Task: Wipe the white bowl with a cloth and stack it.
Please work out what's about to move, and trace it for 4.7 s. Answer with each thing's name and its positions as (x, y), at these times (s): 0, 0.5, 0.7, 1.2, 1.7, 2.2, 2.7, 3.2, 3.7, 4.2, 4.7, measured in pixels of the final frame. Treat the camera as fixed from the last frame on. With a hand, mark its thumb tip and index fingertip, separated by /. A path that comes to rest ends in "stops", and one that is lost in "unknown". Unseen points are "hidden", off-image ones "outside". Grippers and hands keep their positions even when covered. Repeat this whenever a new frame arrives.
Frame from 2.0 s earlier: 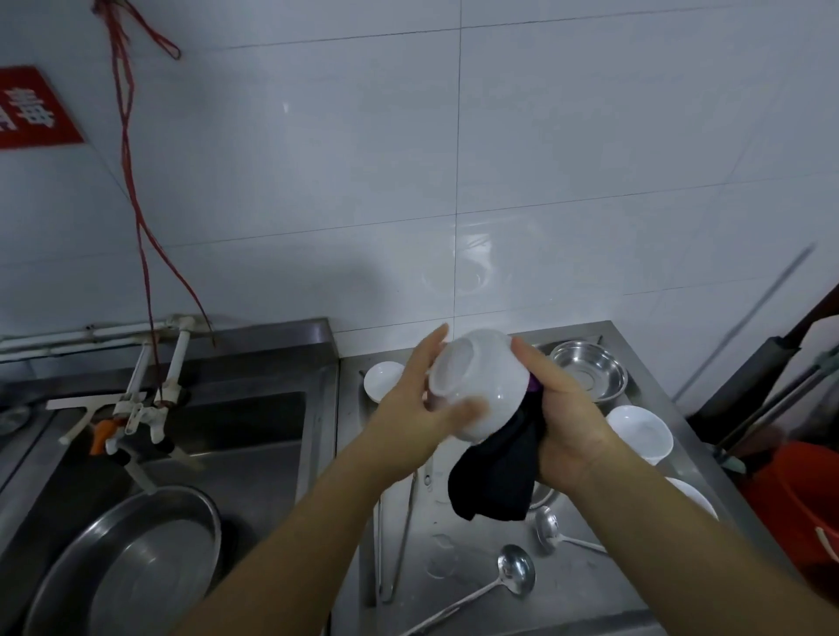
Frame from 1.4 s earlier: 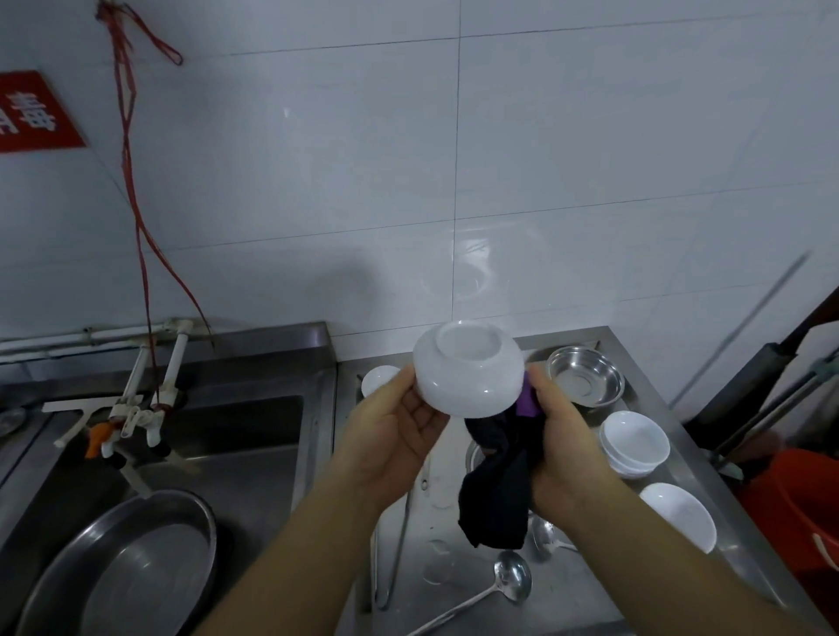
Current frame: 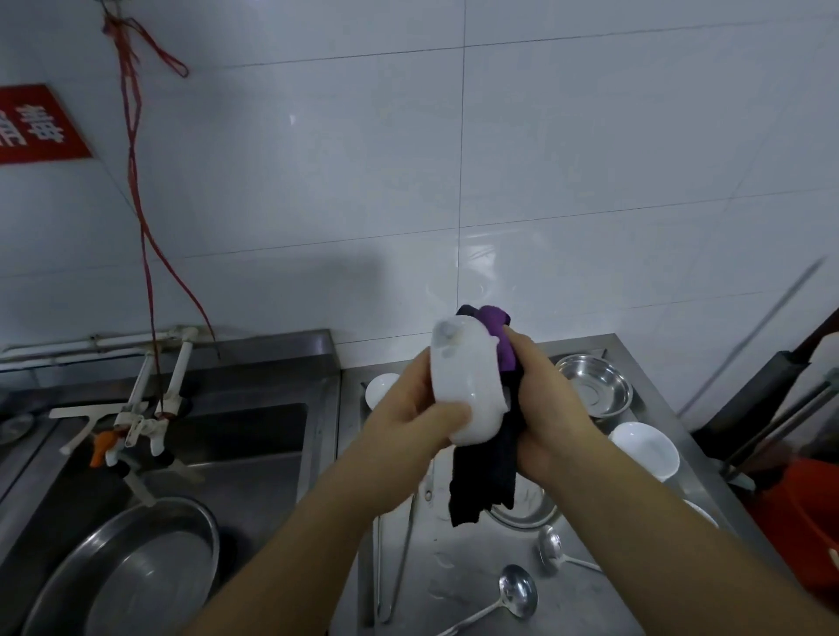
white ceramic bowl: (467, 379) (471, 369) (473, 367) (447, 383) (446, 428) (548, 517) outside outside (755, 545) (701, 525) (697, 526)
black and purple cloth: (490, 439) (481, 460) (500, 434) (488, 447) (465, 516) (599, 611) outside outside (831, 581) (755, 528) (747, 523)
left hand: (468, 402)/(478, 339) (477, 379)/(500, 354) (472, 400)/(485, 372) (455, 435)/(467, 400) (421, 456)/(426, 404) (490, 495)/(504, 474) (785, 633)/(794, 611) (813, 628)/(815, 615) (707, 531)/(704, 521) (659, 526)/(663, 514) (657, 525)/(663, 514)
right hand: (494, 327)/(461, 345) (477, 347)/(452, 359) (505, 333)/(474, 349) (487, 370)/(469, 379) (469, 404)/(465, 405) (594, 511)/(594, 504) outside outside (805, 556)/(813, 543) (744, 528)/(748, 514) (740, 529)/(736, 509)

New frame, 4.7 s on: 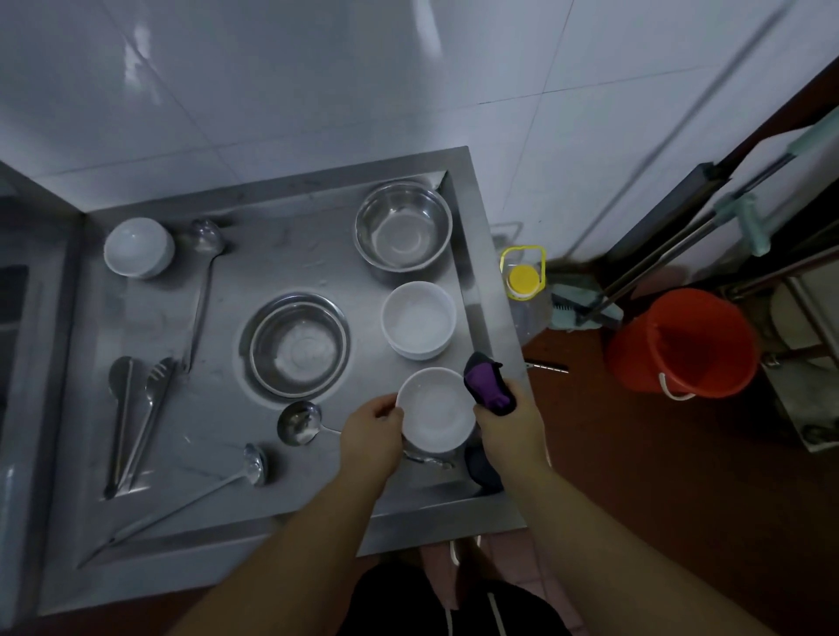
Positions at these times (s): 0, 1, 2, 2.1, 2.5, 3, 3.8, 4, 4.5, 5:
white ceramic bowl: (139, 248) (139, 248) (139, 248) (139, 248) (139, 248) (146, 262) outside outside outside outside
black and purple cloth: (486, 407) (391, 423) (122, 333) (126, 323) (150, 305) (156, 315) outside outside outside outside
left hand: (397, 407)/(406, 395) (298, 445)/(301, 442) (75, 375)/(92, 366) (82, 362)/(96, 350) (116, 281)/(127, 292) (128, 279)/(137, 286) outside outside outside outside
right hand: (480, 411)/(479, 393) (370, 380)/(370, 396) (115, 330)/(131, 336) (116, 322)/(136, 326) (148, 301)/(158, 309) (156, 309)/(158, 313) outside outside outside outside

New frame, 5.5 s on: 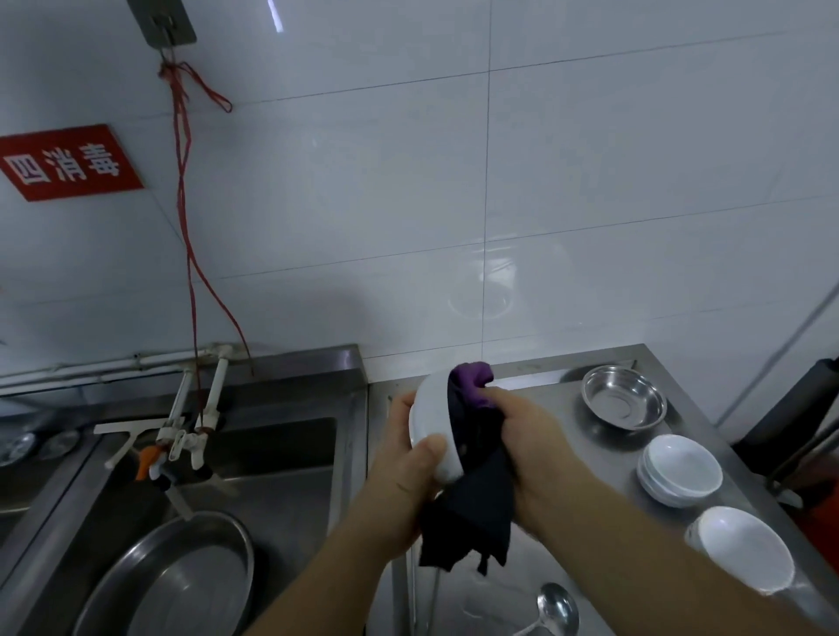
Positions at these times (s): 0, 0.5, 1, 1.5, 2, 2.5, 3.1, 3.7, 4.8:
white ceramic bowl: (434, 422) (465, 432) (485, 421) (500, 435) (505, 414) (466, 408) (481, 447) (519, 406) (504, 399)
black and purple cloth: (476, 479) (557, 525) (538, 506) (554, 517) (537, 518) (537, 501) (448, 382) (512, 493) (509, 497)
left hand: (462, 429)/(449, 391) (476, 422)/(462, 388) (505, 417)/(476, 387) (523, 475)/(484, 386) (452, 434)/(487, 444) (425, 397)/(444, 385) (473, 428)/(489, 414) (524, 447)/(521, 390) (485, 393)/(500, 368)
right hand: (460, 395)/(432, 403) (467, 425)/(464, 441) (490, 400)/(474, 390) (523, 389)/(496, 422) (542, 378)/(504, 395) (551, 410)/(521, 428) (473, 390)/(455, 372) (520, 350)/(478, 368) (525, 360)/(503, 373)

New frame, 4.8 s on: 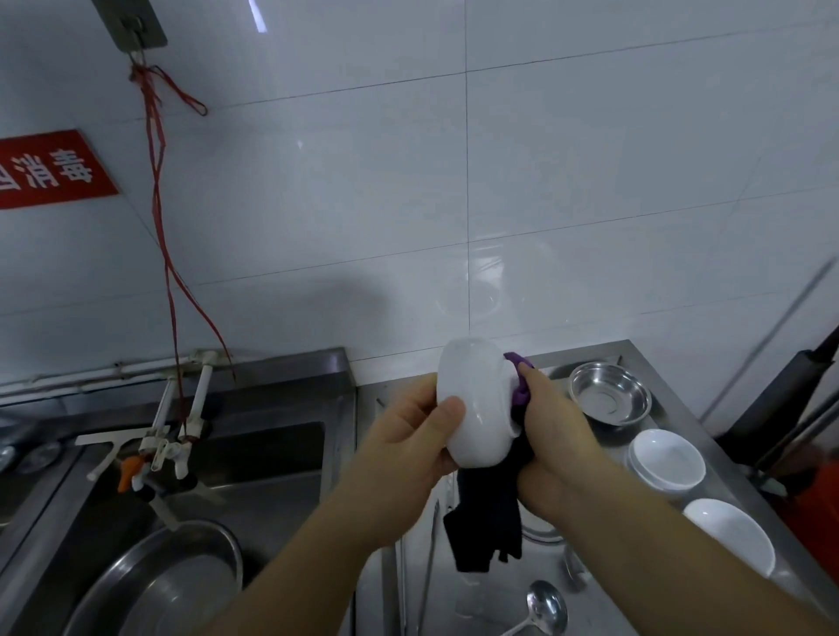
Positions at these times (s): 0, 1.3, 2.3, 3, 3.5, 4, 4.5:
white ceramic bowl: (477, 401) (455, 422) (579, 529) outside (794, 555) (736, 536) (730, 533)
black and purple cloth: (488, 498) (502, 482) (642, 625) outside outside (820, 535) (813, 526)
left hand: (459, 396)/(475, 370) (472, 473)/(486, 429) (528, 517)/(530, 500) (806, 596)/(794, 579) (755, 547)/(744, 540) (698, 532)/(695, 527) (692, 530)/(692, 524)
right hand: (502, 361)/(481, 375) (468, 379)/(474, 388) (623, 529)/(634, 521) outside outside (790, 533)/(788, 511) (776, 524)/(781, 508)

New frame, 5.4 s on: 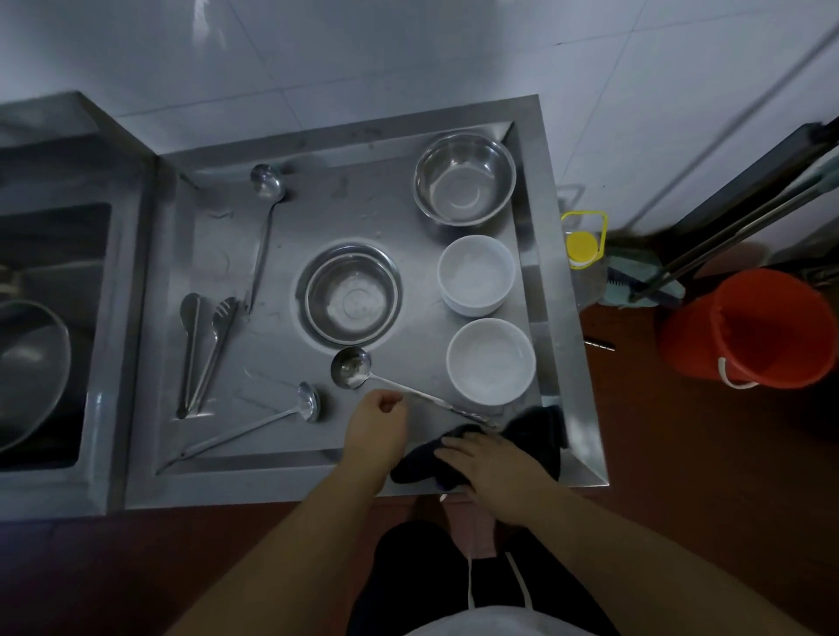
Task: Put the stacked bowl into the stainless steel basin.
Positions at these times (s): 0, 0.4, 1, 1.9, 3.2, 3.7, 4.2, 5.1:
white ceramic bowl: (490, 361) (490, 361) (488, 363) (507, 288) (460, 149) (462, 141) (462, 141) hidden
stack of white bowls: hidden hidden hidden (502, 336) (458, 191) (459, 181) stops
stack of white bowls: (476, 275) (476, 275) (476, 275) (476, 275) (476, 275) (476, 275) (475, 277) (459, 91)
left hand: (401, 401)/(405, 398) (417, 393)/(422, 389) (444, 356)/(466, 363) (449, 280)/(474, 292) (424, 142)/(443, 165) (419, 182)/(429, 190) (436, 276)/(452, 280) (412, 78)/(434, 101)
right hand: (465, 482)/(438, 448) (512, 446)/(501, 437) (520, 344)/(505, 351) (554, 252)/(524, 285) (490, 122)/(482, 158) (513, 164)/(501, 189) (510, 273)/(494, 281) (508, 64)/(500, 95)

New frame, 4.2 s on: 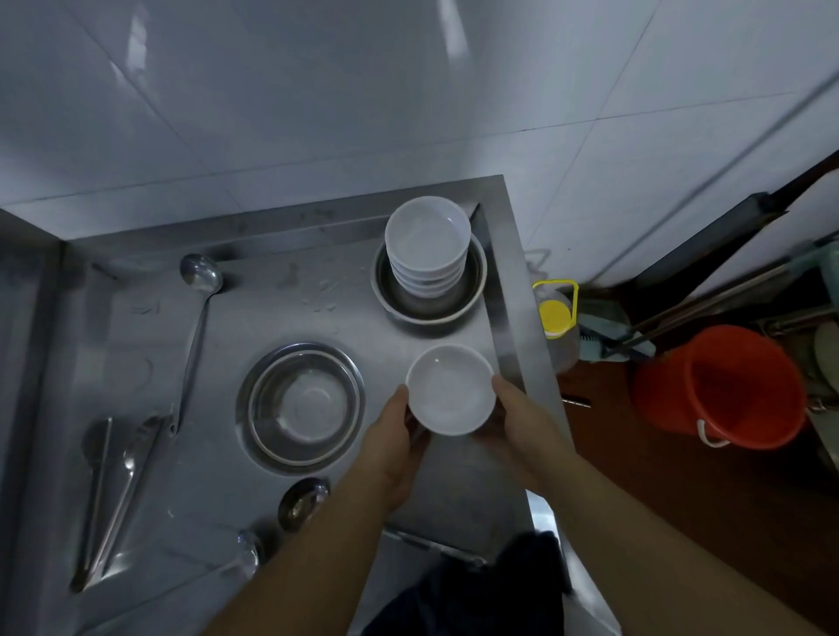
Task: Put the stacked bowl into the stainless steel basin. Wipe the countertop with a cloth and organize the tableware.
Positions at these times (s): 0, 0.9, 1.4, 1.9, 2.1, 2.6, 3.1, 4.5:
stack of white bowls: (451, 389) (424, 199) (427, 204) stops
steel ladle: (391, 531) (391, 531) (391, 531) (391, 531) (391, 531) (391, 531) (332, 520) (123, 555)
left hand: (405, 391)/(425, 393) (366, 186)/(394, 207) (387, 187)/(399, 205) (382, 209)/(390, 223) (370, 308)/(379, 320) (333, 569)/(328, 551) (264, 603)/(261, 595) outside
right hand: (491, 383)/(473, 387) (479, 173)/(471, 200) (474, 180)/(469, 202) (490, 201)/(478, 216) (475, 296)/(473, 319) (437, 529)/(439, 515) (395, 530)/(399, 520) (185, 568)/(193, 563)

